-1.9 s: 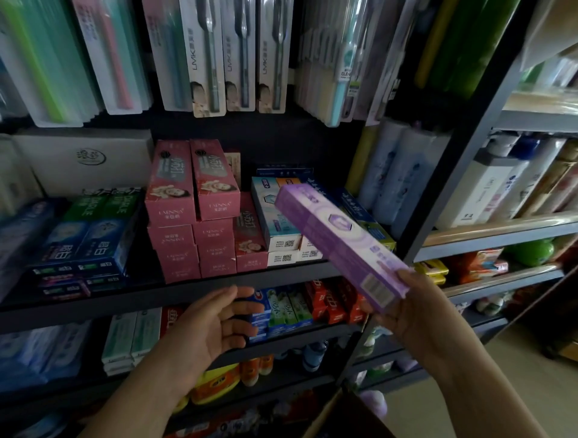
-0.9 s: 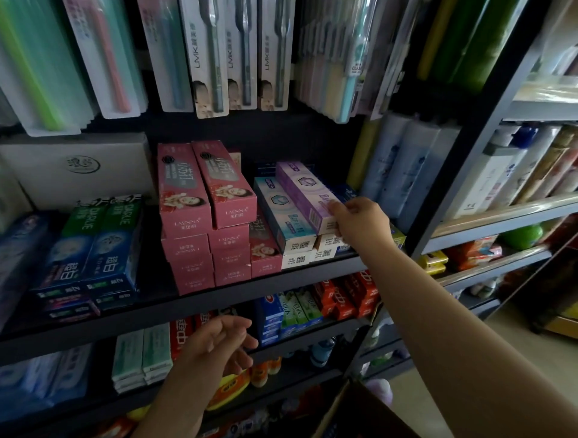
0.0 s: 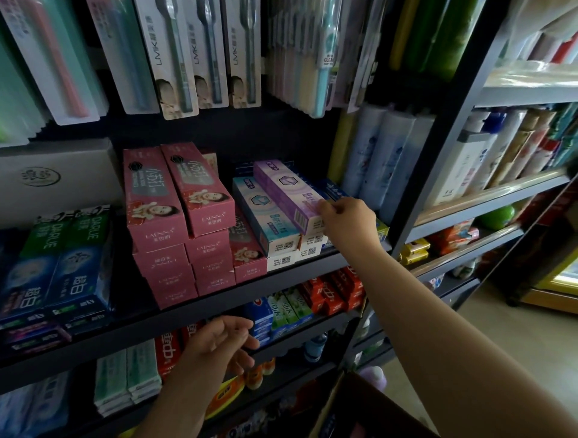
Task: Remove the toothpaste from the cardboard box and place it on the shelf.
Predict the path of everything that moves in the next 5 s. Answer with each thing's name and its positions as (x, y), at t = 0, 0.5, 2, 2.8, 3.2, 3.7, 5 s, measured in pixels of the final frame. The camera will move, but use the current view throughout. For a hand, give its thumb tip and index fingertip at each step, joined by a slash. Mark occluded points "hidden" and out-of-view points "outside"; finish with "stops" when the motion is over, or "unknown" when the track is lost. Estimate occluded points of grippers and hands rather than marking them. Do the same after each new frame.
left hand: (241, 332)/(253, 332) (233, 335)/(245, 334) outside outside outside outside outside
right hand: (324, 198)/(323, 221) (297, 218)/(326, 192) outside outside outside outside outside

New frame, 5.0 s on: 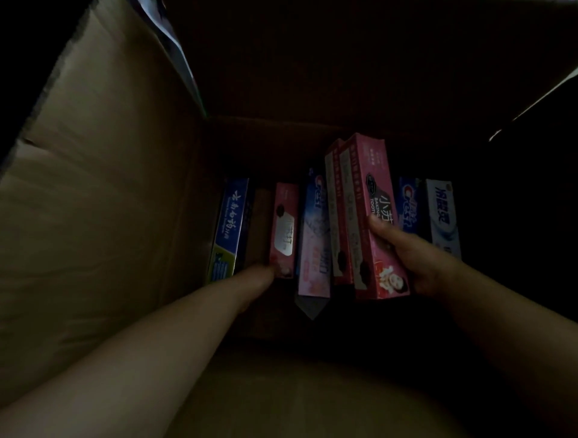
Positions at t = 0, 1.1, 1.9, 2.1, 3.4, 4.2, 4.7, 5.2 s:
pink baking soda toothpaste box: (375, 217) (441, 93) hidden hidden hidden hidden hidden hidden
pink baking soda toothpaste box: (338, 212) (348, 36) hidden hidden hidden hidden hidden hidden
pink baking soda toothpaste box: (284, 230) (257, 201) hidden hidden hidden hidden hidden hidden
left hand: (285, 263)/(282, 269) (295, 278)/(269, 249) unknown
right hand: (364, 225)/(344, 234) (398, 171)/(352, 220) unknown

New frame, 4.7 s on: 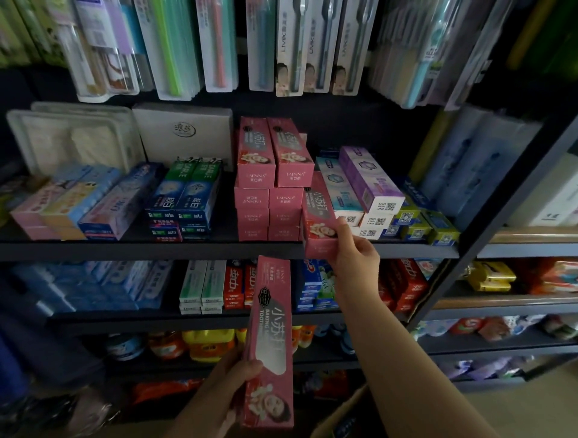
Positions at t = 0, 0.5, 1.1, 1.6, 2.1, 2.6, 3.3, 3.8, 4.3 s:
pink baking soda toothpaste box: (319, 215) (316, 199) (321, 220) stops
pink baking soda toothpaste box: (269, 341) (270, 332) (277, 335) (306, 334) (365, 231) (322, 185) (321, 178) (327, 176) (327, 176)
pink baking soda toothpaste box: hidden hidden hidden (272, 323) (279, 294) (269, 295) (285, 303) (300, 292) (377, 235)
left hand: (259, 384)/(266, 361) (291, 369)/(273, 347) (283, 385)/(275, 345) (290, 342)/(285, 328) (278, 334)/(280, 302) (265, 338)/(266, 304) (281, 344)/(279, 310) (300, 327)/(301, 301) (286, 282)/(295, 278)
right hand: (335, 218)/(331, 239) (329, 218)/(330, 227) (310, 271)/(311, 278) (298, 378)/(300, 357) (357, 249)/(351, 256) (325, 196)/(331, 197) (328, 191)/(328, 195) (313, 330)/(308, 338) (401, 272)/(394, 262)

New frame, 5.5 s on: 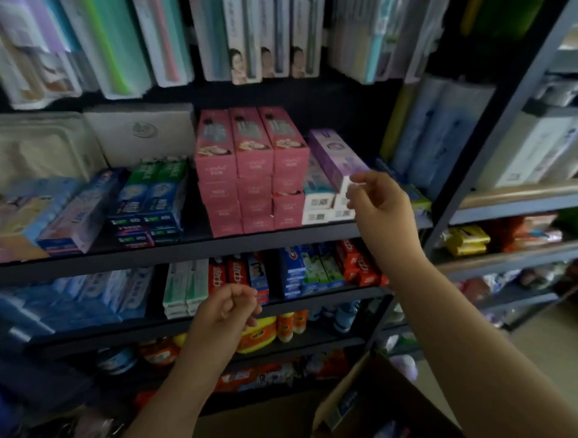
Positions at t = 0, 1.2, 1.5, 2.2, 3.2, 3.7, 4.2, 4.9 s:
blue and green Yunnan Baiyao toothpaste box: hidden (347, 403) (347, 403) (347, 403) (351, 402) (350, 402) (350, 402) (373, 398)
blue and green Yunnan Baiyao toothpaste box: hidden hidden hidden hidden (345, 408) (345, 406) (343, 408) (398, 428)
left hand: (251, 294)/(261, 294) (344, 400)/(347, 393) (344, 410)/(348, 402) (341, 411)/(345, 403) (339, 405)/(341, 392) (341, 406)/(340, 393) (338, 407)/(340, 394) (360, 398)/(350, 393)
right hand: (354, 183)/(350, 179) (360, 428)/(361, 425) (345, 416)/(351, 413) (331, 420)/(334, 423) (349, 416)/(346, 418) (332, 426)/(332, 425) (329, 421)/(332, 424) outside

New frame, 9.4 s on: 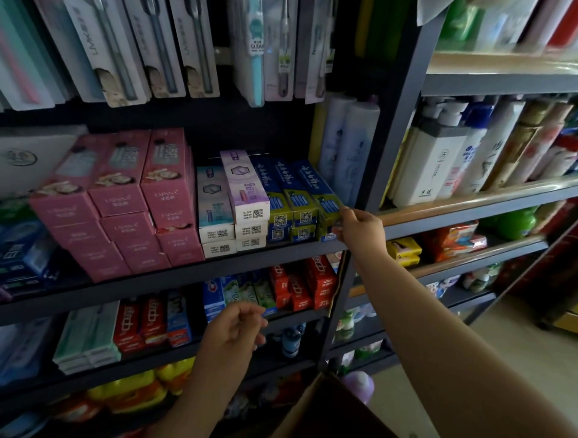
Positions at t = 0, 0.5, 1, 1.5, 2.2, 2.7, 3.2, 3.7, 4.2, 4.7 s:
left hand: (255, 311)/(266, 314) (251, 324)/(262, 328) (270, 382)/(278, 385) outside outside outside outside outside outside outside
right hand: (345, 205)/(338, 210) (347, 208)/(341, 204) (371, 386)/(372, 378) outside outside outside outside outside outside outside

